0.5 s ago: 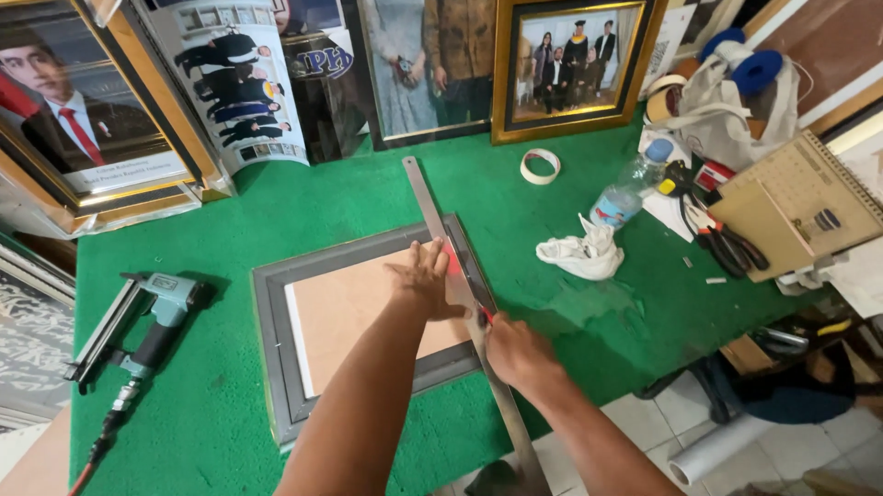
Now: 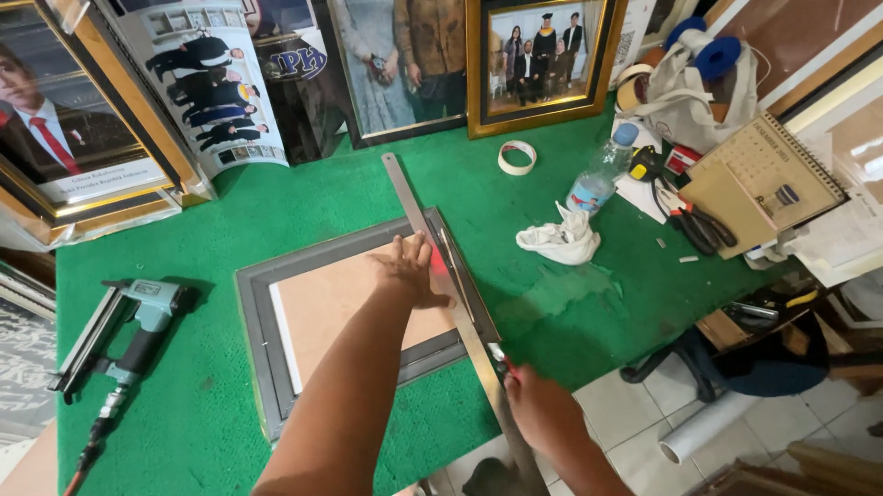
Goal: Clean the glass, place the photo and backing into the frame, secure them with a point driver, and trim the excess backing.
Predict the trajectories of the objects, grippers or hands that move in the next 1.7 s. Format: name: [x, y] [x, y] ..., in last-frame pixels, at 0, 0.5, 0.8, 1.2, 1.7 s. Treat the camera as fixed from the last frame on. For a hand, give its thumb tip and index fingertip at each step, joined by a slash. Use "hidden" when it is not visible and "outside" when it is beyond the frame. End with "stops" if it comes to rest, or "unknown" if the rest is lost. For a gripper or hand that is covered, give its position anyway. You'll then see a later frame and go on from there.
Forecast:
long steel ruler: [459, 317] [481, 299] [522, 275] [530, 269] [530, 269]
red utility knife: [508, 368] [562, 373] [603, 341] [541, 274] [532, 281]
left hand: [455, 305]/[428, 243] [479, 287]/[448, 230] [517, 257]/[482, 216] [515, 240]/[497, 218] [462, 241]/[465, 209]
right hand: [510, 377]/[517, 393] [536, 392]/[546, 386] [577, 353]/[589, 353] [536, 286]/[549, 271] [550, 245]/[531, 238]

